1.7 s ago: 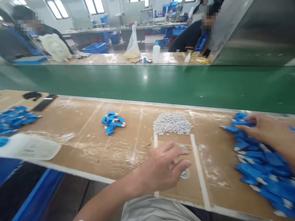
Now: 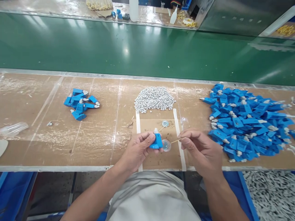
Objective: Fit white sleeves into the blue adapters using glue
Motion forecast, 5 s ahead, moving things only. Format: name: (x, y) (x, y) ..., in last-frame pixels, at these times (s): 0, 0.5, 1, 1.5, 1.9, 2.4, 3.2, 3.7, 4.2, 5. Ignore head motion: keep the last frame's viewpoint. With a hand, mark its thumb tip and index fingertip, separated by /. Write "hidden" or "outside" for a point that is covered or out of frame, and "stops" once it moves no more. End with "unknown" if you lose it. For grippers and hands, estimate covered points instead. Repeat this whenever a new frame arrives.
blue adapter with white tip: (156, 141) (164, 148) (162, 149) (144, 139) (141, 138) (140, 140) (162, 145) (166, 147) (166, 151) (170, 153)
thin wooden glue stick: (176, 141) (173, 141) (170, 142) (166, 142) (159, 129) hidden hidden hidden hidden hidden
small white sleeve: hidden hidden hidden hidden (151, 110) (154, 115) (180, 134) (177, 143) (172, 144) (176, 148)
left hand: (157, 134)/(159, 144) (166, 140)/(170, 151) (165, 141)/(169, 150) (144, 133)/(150, 137) (140, 133)/(147, 136) (139, 134)/(146, 140) (162, 138)/(168, 142) (168, 138)/(170, 148) (170, 142)/(169, 150) (174, 142)/(170, 152)
right hand: (184, 138)/(181, 140) (183, 139)/(182, 141) (177, 142)/(175, 144) (171, 142)/(168, 142) (155, 112)/(153, 113) (153, 116)/(154, 116) (181, 134)/(179, 135) (179, 143)/(177, 142) (181, 148)/(172, 148) (179, 148)/(170, 142)

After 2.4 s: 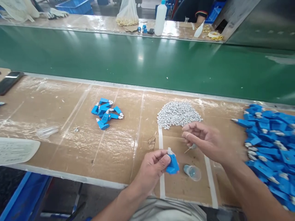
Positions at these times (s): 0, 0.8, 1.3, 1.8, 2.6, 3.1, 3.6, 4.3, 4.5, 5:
blue adapter with white tip: (172, 163) (196, 173) (201, 177) (203, 182) (212, 189) (121, 118) (115, 122) stops
blue adapter with white tip: hidden hidden hidden hidden hidden hidden (247, 121) (179, 151) (176, 154) (180, 161)
small white sleeve: (184, 133) (226, 166) (226, 179) (216, 178) (226, 186) hidden hidden hidden hidden hidden
left hand: (172, 155)/(176, 162) (205, 168)/(208, 173) (211, 169)/(213, 181) (211, 173)/(211, 184) (227, 180)/(217, 190) (132, 120)/(128, 115) (210, 176)/(204, 167) (185, 149)/(182, 143) (184, 153)/(180, 150) (186, 158)/(188, 157)
right hand: (182, 134)/(183, 134) (230, 168)/(223, 166) (227, 178)/(228, 179) (226, 183)/(219, 184) (230, 187)/(214, 175) (246, 145)/(244, 139) (240, 117)/(242, 124) (218, 167)/(213, 158) (199, 166)/(195, 162) (205, 173)/(201, 175)

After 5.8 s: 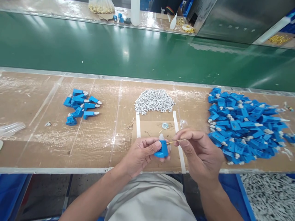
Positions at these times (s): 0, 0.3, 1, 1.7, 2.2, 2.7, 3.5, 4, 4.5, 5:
blue adapter with white tip: (162, 148) (162, 148) (158, 147) (150, 147) (149, 146) (148, 143) (147, 144) (155, 147) (159, 147) (159, 145)
small white sleeve: hidden hidden hidden hidden hidden hidden (138, 113) (170, 135) (165, 142) (159, 142)
left hand: (164, 142)/(170, 150) (164, 142)/(168, 153) (159, 141)/(166, 145) (146, 140)/(154, 138) (142, 137)/(151, 137) (139, 137)/(148, 136) (136, 137)/(145, 137) (146, 144)/(155, 141) (155, 144)/(163, 141) (154, 144)/(162, 139)
right hand: (182, 140)/(180, 141) (178, 140)/(176, 141) (180, 139)/(178, 138) (157, 115)/(155, 118) (147, 114)/(144, 118) (142, 113)/(141, 116) (141, 112)/(141, 116) (171, 135)/(169, 132) (168, 144)/(167, 144) (160, 144)/(161, 146)

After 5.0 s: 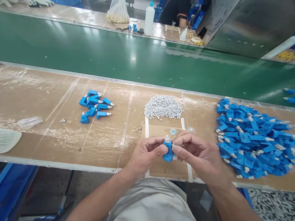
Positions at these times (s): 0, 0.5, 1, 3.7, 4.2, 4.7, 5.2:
blue adapter with white tip: (168, 150) (165, 149) (170, 149) (79, 107) stops
blue adapter with white tip: hidden hidden hidden hidden (212, 102) (216, 124) (195, 153)
left hand: (169, 147)/(175, 143) (167, 145)/(173, 142) (172, 145)/(180, 149) unknown
right hand: (173, 148)/(174, 149) (170, 148)/(172, 150) (176, 147)/(169, 135) (214, 93)/(217, 90) (207, 100)/(208, 98) (215, 125)/(222, 120) (199, 165)/(211, 151)

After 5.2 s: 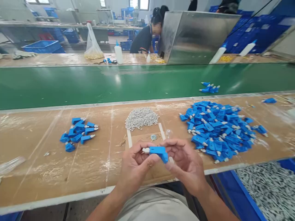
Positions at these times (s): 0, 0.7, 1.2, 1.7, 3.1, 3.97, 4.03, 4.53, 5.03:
blue adapter with white tip: (158, 152) (137, 148) (137, 148) (147, 157) (145, 159) (134, 158) stops
thin wooden glue stick: hidden (156, 155) (156, 157) (160, 147) (153, 153) hidden hidden hidden hidden
small white sleeve: hidden hidden hidden hidden hidden (140, 130) (140, 131) (143, 132) (148, 133)
left hand: (159, 154)/(157, 150) (139, 146)/(141, 145) (137, 146)/(142, 145) (147, 150)/(155, 154) (145, 153)/(154, 158) (133, 152)/(141, 156) (133, 152)/(141, 156) unknown
right hand: (164, 161)/(167, 147) (156, 152)/(155, 152) (159, 157)/(155, 159) (170, 145)/(168, 145) (162, 154)/(159, 152) (143, 130)/(142, 132) (143, 130)/(142, 132) unknown

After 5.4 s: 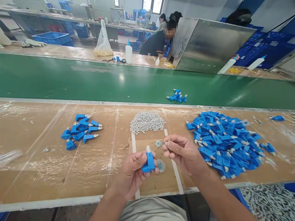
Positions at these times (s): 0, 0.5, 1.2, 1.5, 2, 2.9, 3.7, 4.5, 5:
blue adapter with white tip: (149, 161) (151, 164) (154, 172) (154, 174) (154, 171) (136, 170) (70, 133) hidden hidden
small white sleeve: (166, 144) (162, 154) (159, 163) (159, 166) (160, 166) (136, 164) hidden hidden hidden
bunch of blue adapters: (177, 96) (177, 96) (177, 96) (177, 96) (177, 96) (177, 96) (177, 96) (145, 88) (149, 83)
left hand: (147, 155)/(155, 156) (151, 153)/(158, 163) (156, 159)/(160, 172) (157, 162)/(158, 175) (156, 160)/(155, 171) (135, 164)/(143, 166) (66, 118)/(63, 120) (146, 101)/(137, 86) (148, 93)/(146, 91)
right hand: (167, 143)/(164, 143) (164, 154)/(162, 156) (166, 165)/(157, 166) (169, 168)/(158, 171) (163, 166)/(154, 155) (162, 162)/(155, 154) unknown

